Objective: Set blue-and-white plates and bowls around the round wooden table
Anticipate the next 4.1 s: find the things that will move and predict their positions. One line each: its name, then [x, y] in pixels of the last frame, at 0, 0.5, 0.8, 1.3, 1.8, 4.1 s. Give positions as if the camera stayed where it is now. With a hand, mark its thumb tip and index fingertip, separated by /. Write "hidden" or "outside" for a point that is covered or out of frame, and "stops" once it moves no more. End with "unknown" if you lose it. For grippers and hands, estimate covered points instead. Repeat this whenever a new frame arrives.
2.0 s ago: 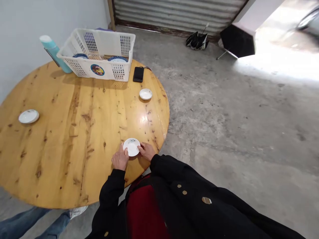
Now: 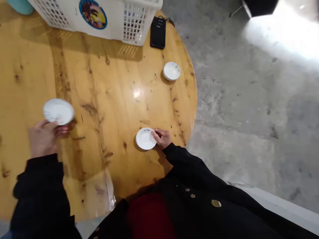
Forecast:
small white dish: [146, 139] [154, 143] hidden hidden hidden hidden
small white dish: [58, 112] [151, 138] [151, 140] [149, 140] [195, 129] [194, 98]
small white dish: [171, 71] [171, 71] [171, 71] [171, 71] [171, 71] [179, 96]
left hand: [69, 123]/[68, 124] [138, 141]/[137, 140] [139, 143]/[134, 138] [137, 140]/[135, 141] [177, 132]/[175, 132] [175, 107]/[178, 108]
right hand: [152, 131]/[150, 135] [163, 130]/[154, 136] [153, 136]/[152, 138] [151, 136]/[153, 138] [188, 127]/[184, 129] [183, 88]/[177, 90]

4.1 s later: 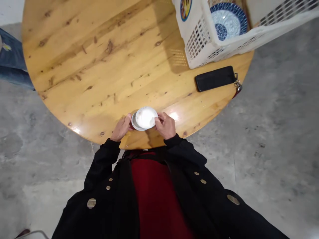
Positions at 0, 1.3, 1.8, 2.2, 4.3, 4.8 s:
small white dish: [147, 118] [137, 117] [182, 126] [241, 110] outside outside
right hand: [156, 118]/[155, 116] [144, 119]/[143, 121] [192, 127]/[190, 128] [247, 111]/[243, 112] outside outside

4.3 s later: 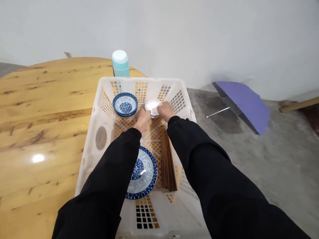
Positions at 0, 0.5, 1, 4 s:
small white dish: [154, 107] [154, 107] [155, 113] [155, 113]
blue-and-white patterned plate: [137, 171] [137, 171] [137, 171] outside
left hand: [152, 113]/[151, 109] [156, 114]/[154, 116] [118, 153]/[121, 153] outside

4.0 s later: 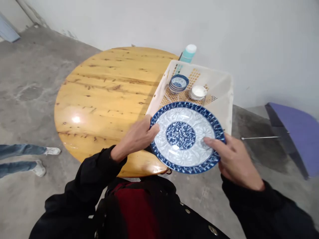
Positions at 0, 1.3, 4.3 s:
blue-and-white patterned plate: [184, 137] [75, 148] [100, 93]
left hand: [155, 125]/[154, 129] [67, 137]/[70, 138] unknown
right hand: [202, 139]/[199, 135] [84, 153]/[87, 154] [99, 103]/[98, 106]

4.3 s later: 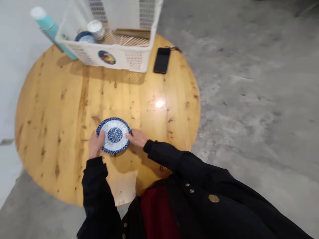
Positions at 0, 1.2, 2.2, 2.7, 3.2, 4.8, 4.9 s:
blue-and-white patterned plate: [114, 135] [117, 129] [162, 115] [163, 115] [162, 119] stops
right hand: [127, 134]/[131, 137] [136, 126]/[137, 126] [176, 111]/[175, 112] [175, 114]/[176, 117] [180, 124]/[179, 123] outside/[279, 238] outside/[277, 236]

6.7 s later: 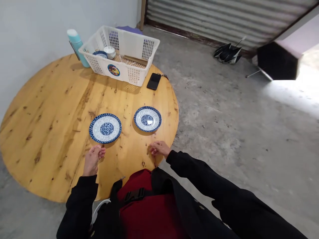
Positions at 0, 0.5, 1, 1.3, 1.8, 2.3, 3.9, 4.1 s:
blue-and-white patterned plate: [106, 128] [106, 128] [106, 128] [106, 128] [106, 128] hidden hidden [95, 127]
right hand: [149, 145]/[151, 147] [157, 125]/[159, 127] [154, 130]/[156, 128] [153, 131]/[156, 131] [139, 152]/[141, 152] [128, 153]/[129, 153] [139, 156]/[139, 155] [133, 152]/[133, 152]

